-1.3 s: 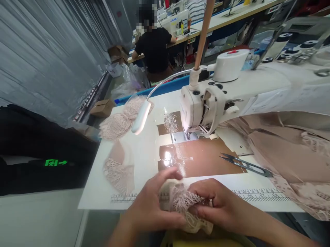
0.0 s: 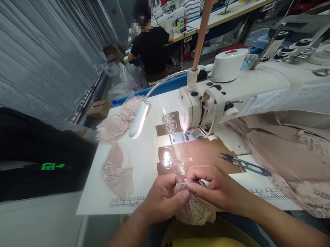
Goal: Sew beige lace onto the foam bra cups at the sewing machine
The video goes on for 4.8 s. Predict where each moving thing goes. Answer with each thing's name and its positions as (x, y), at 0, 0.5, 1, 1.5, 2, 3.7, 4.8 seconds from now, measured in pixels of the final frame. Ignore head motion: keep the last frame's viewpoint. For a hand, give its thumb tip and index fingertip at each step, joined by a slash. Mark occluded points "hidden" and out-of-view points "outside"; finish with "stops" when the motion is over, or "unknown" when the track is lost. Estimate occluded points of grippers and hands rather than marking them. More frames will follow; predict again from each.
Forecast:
foam bra cup with beige lace: (195, 206) (195, 218) (191, 174) (189, 154) (182, 143) (122, 172) (122, 172)
foam bra cup with beige lace: (118, 172) (118, 172) (118, 172) (118, 172) (118, 172) (115, 180) (198, 192)
left hand: (190, 194)/(182, 193) (187, 185)/(180, 188) unknown
right hand: (187, 184)/(197, 193) (188, 180)/(195, 186) (206, 151)/(205, 157) (202, 154)/(194, 156) (203, 148)/(191, 147) (194, 154)/(188, 148) (200, 216)/(203, 222)

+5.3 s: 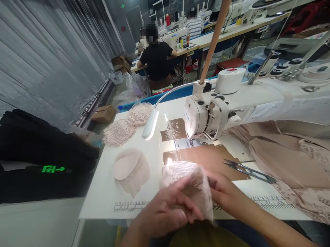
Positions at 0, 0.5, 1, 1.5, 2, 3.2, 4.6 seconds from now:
foam bra cup with beige lace: (190, 187) (201, 194) (198, 186) (190, 184) (189, 200) (200, 203) (180, 155)
left hand: (183, 213)/(194, 185) (185, 205)/(187, 192) (189, 195)/(185, 172) (176, 190)/(171, 168) (187, 213)/(180, 174) (190, 187)/(187, 190) (197, 152)/(199, 159)
right hand: (198, 189)/(196, 188) (205, 187)/(202, 189) (207, 168)/(206, 179) (199, 174)/(200, 178) (189, 199)/(189, 197) (193, 180)/(198, 186) (205, 158)/(196, 160)

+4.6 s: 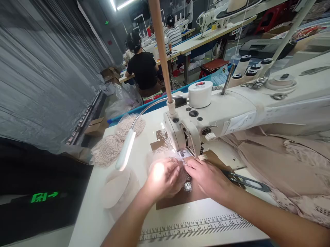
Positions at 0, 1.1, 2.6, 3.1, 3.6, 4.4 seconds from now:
foam bra cup with beige lace: (169, 172) (168, 164) (184, 199) (179, 188) (169, 176) (168, 179)
left hand: (184, 168)/(188, 175) (180, 158)/(184, 161) (182, 180)/(183, 164) (178, 173)/(184, 158) (184, 179)/(185, 178) (180, 185)/(188, 182)
right hand: (196, 170)/(188, 172) (200, 167)/(186, 162) (196, 170)/(190, 170) (199, 167)/(188, 166) (196, 166)/(191, 171) (209, 192)/(194, 188)

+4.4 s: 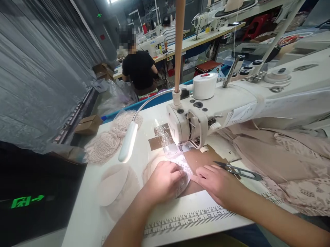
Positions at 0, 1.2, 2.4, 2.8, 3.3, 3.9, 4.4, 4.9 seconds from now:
foam bra cup with beige lace: (168, 173) (165, 171) (167, 170) (162, 159) (160, 154) (156, 152) (177, 181) (177, 181)
left hand: (180, 178)/(188, 175) (185, 179)/(191, 174) (175, 175)/(184, 160) (170, 162)/(181, 151) (176, 160)/(184, 155) (173, 154)/(181, 151) (177, 162)/(178, 157) (180, 165)/(183, 155)
right hand: (207, 183)/(192, 180) (205, 178)/(192, 175) (204, 179)/(192, 177) (197, 166)/(191, 167) (196, 161)/(185, 157) (194, 156)/(183, 156) (193, 157)/(183, 157) (193, 159)/(188, 163)

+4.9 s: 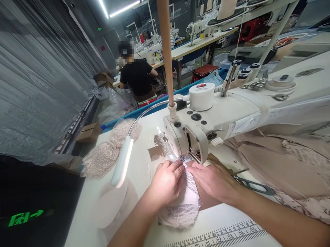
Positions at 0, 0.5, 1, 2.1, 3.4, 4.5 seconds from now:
foam bra cup with beige lace: (180, 197) (176, 192) (174, 183) (166, 167) (165, 167) (159, 167)
left hand: (183, 178)/(185, 167) (182, 178)/(185, 170) (180, 177)/(185, 167) (181, 172)/(183, 163) (184, 179)/(186, 167) (185, 177)/(188, 175)
right hand: (196, 171)/(191, 176) (197, 173)/(192, 177) (197, 172)/(185, 169) (195, 171)/(184, 166) (200, 180)/(188, 180) (197, 176)/(188, 177)

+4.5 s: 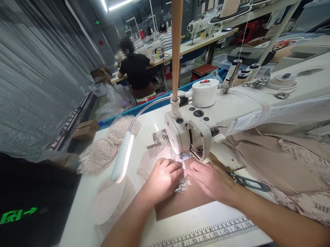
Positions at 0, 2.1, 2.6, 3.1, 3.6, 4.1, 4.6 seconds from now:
foam bra cup with beige lace: (111, 204) hidden hidden (153, 231) (181, 197) (186, 199) (187, 196)
foam bra cup with beige lace: (157, 165) hidden hidden (141, 159) stops

